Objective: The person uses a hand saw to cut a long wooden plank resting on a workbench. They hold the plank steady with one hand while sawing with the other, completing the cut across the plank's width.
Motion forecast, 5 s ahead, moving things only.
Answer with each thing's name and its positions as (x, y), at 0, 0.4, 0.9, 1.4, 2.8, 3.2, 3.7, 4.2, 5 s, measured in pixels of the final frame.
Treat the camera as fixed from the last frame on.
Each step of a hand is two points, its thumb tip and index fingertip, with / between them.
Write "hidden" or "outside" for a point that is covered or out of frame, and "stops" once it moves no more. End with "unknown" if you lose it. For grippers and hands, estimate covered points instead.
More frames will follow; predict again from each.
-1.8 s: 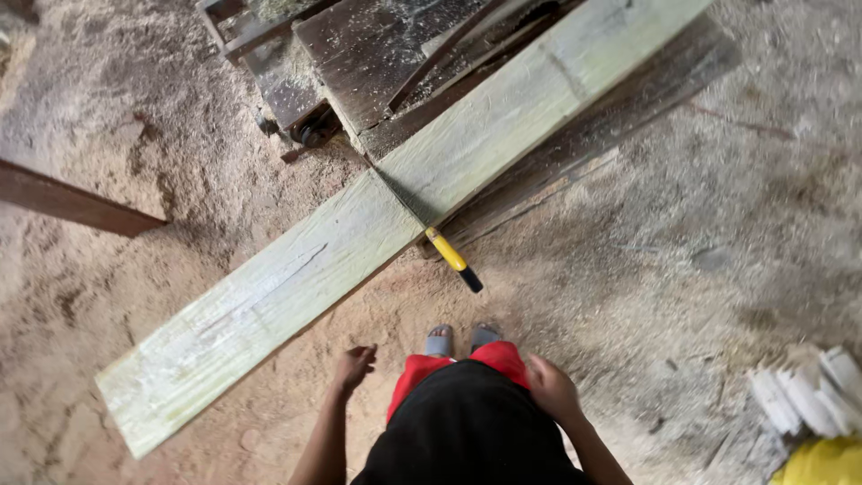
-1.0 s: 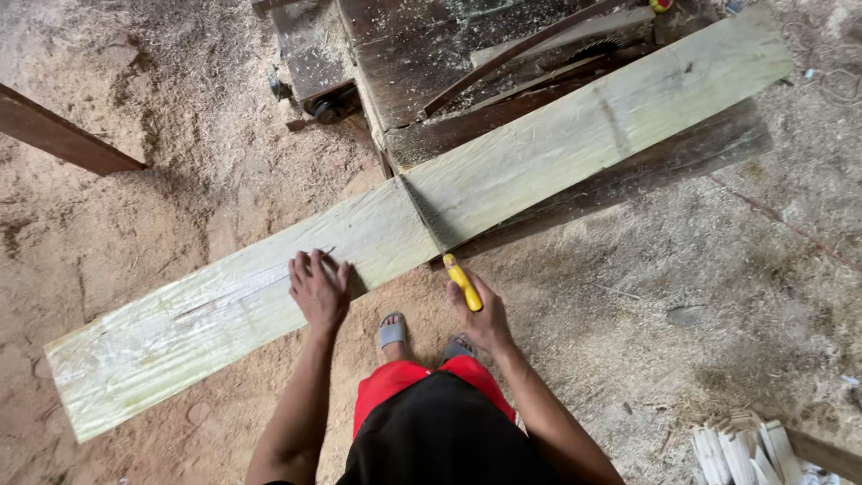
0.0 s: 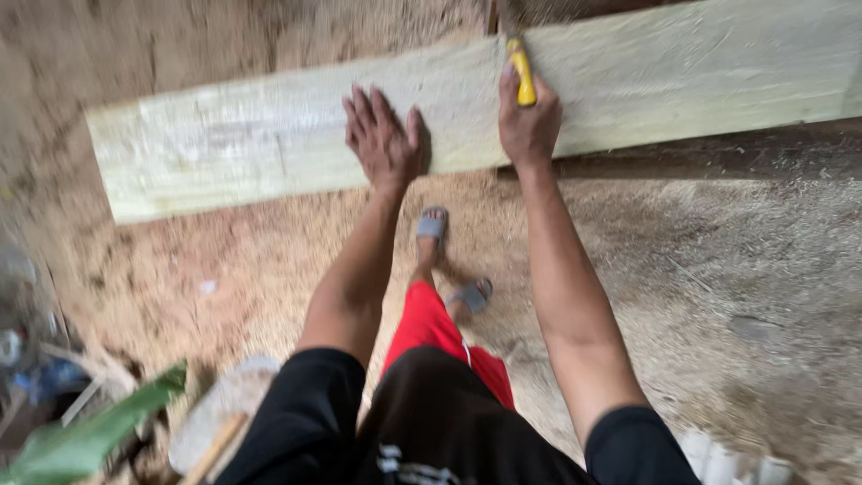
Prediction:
hand saw with yellow handle: (512, 38) (546, 233) (548, 227) (538, 47) (566, 255) (554, 6) (550, 23) (588, 215) (538, 6)
left hand: (413, 112)/(369, 86) (417, 111)/(373, 87) (421, 110)/(377, 85) (422, 108)/(378, 83) (426, 111)/(383, 87) (431, 104)/(386, 81) (431, 107)/(388, 82) (430, 107)/(386, 84) (437, 107)/(393, 85)
right hand: (513, 85)/(507, 101) (549, 299)/(557, 269) (545, 287)/(554, 257) (521, 125)/(517, 127) (559, 317)/(569, 288) (524, 76)/(523, 100) (536, 111)/(531, 125) (567, 267)/(573, 243) (536, 86)/(531, 105)

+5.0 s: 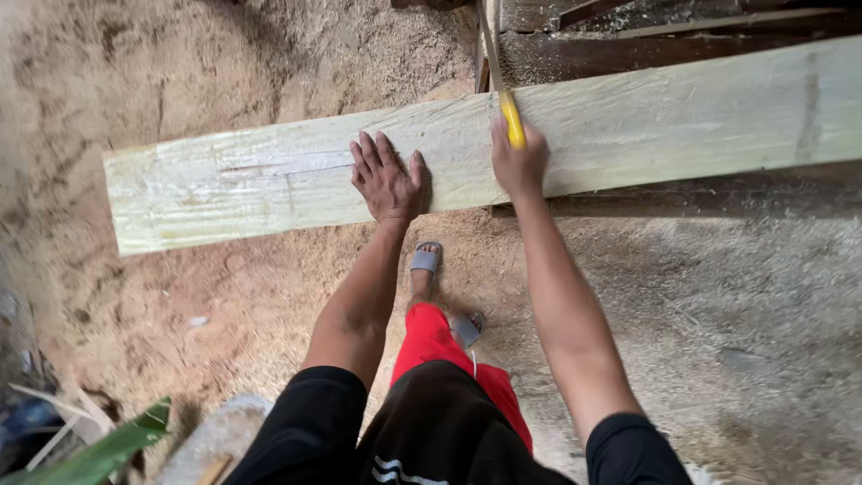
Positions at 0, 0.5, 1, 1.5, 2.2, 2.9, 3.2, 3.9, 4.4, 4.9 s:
hand saw with yellow handle: (497, 75) (523, 220) (538, 312) (526, 236) (538, 317) (543, 314) (505, 71) (515, 94) (510, 83) (530, 205)
right hand: (507, 139)/(503, 155) (532, 274)/(533, 260) (548, 375)/(552, 351) (528, 298)/(529, 286) (542, 380)/(554, 353) (557, 376)/(555, 348) (516, 130)/(513, 146) (518, 153)/(515, 161) (513, 138)/(513, 144) (535, 260)/(542, 242)

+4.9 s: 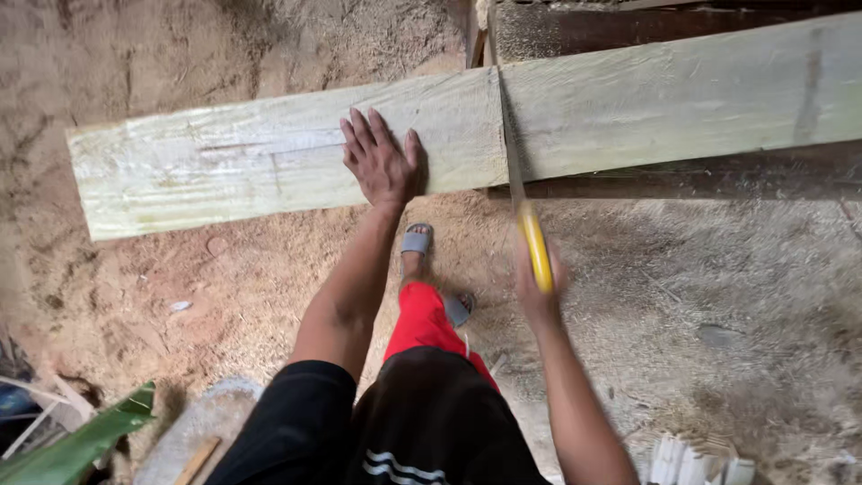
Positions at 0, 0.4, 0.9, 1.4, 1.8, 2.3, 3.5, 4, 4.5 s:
hand saw with yellow handle: (517, 182) (525, 261) (518, 92) (513, 48) (540, 281) (536, 256) (530, 193) (507, 49) (511, 83)
right hand: (522, 239)/(529, 221) (539, 322)/(530, 306) (510, 150)/(505, 162) (509, 106)/(507, 118) (549, 343)/(553, 311) (541, 309)/(536, 287) (535, 246)/(532, 231) (508, 120)/(504, 136) (521, 151)/(516, 170)

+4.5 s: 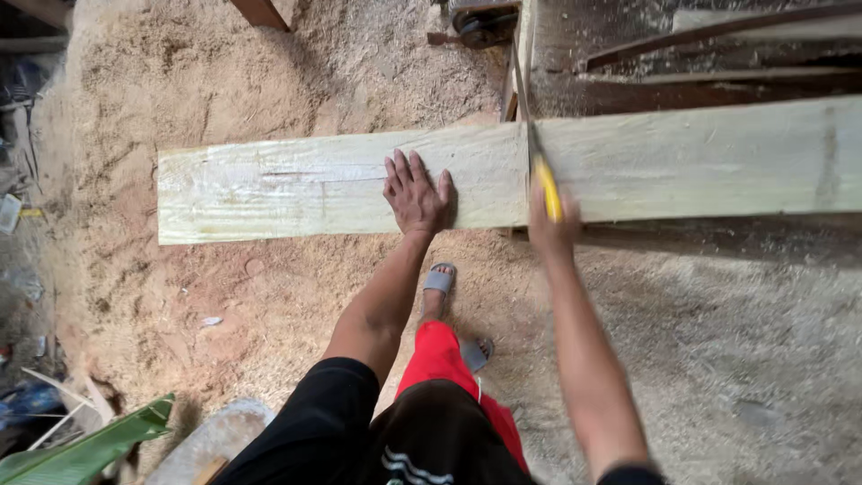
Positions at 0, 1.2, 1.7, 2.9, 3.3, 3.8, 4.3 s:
hand saw with yellow handle: (533, 137) (539, 220) (549, 323) (547, 322) (535, 124) (537, 174) (547, 328)
right hand: (540, 198)/(535, 215) (549, 276)/(547, 274) (556, 386)/(560, 364) (549, 387)/(560, 359) (528, 165)/(525, 181) (533, 229)/(526, 236) (545, 370)/(554, 343)

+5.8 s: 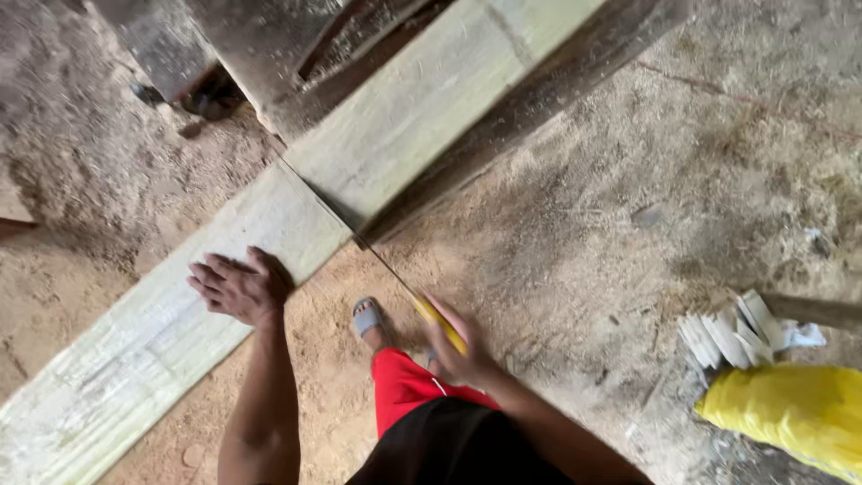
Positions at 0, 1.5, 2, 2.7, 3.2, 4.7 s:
hand saw with yellow handle: (401, 283) (383, 271) (413, 300) (423, 315) (381, 270) (398, 292)
right hand: (425, 314)/(417, 284) (412, 307)/(406, 279) (456, 343)/(449, 315) (467, 357)/(460, 327) (418, 308)/(410, 282) (430, 323)/(422, 295)

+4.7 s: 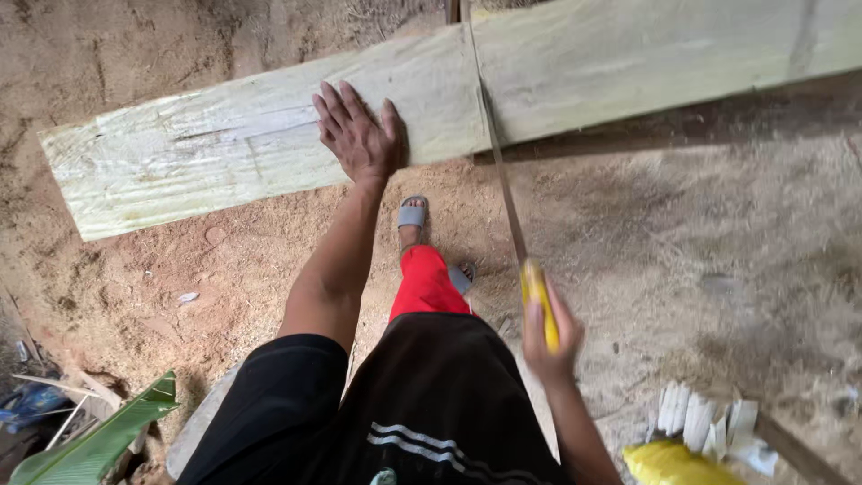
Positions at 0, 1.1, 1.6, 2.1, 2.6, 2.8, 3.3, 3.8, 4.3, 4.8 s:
hand saw with yellow handle: (516, 232) (513, 232) (485, 66) (474, 25) (501, 161) (473, 27) (485, 78) (515, 253) (514, 246) (486, 90)
right hand: (530, 279)/(536, 248) (527, 290)/(536, 262) (492, 130)/(497, 117) (482, 74)/(482, 84) (514, 208)/(520, 182) (481, 75)/(485, 64) (495, 131)/(491, 121) (529, 303)/(536, 273) (530, 308)/(537, 278) (490, 153)/(494, 134)

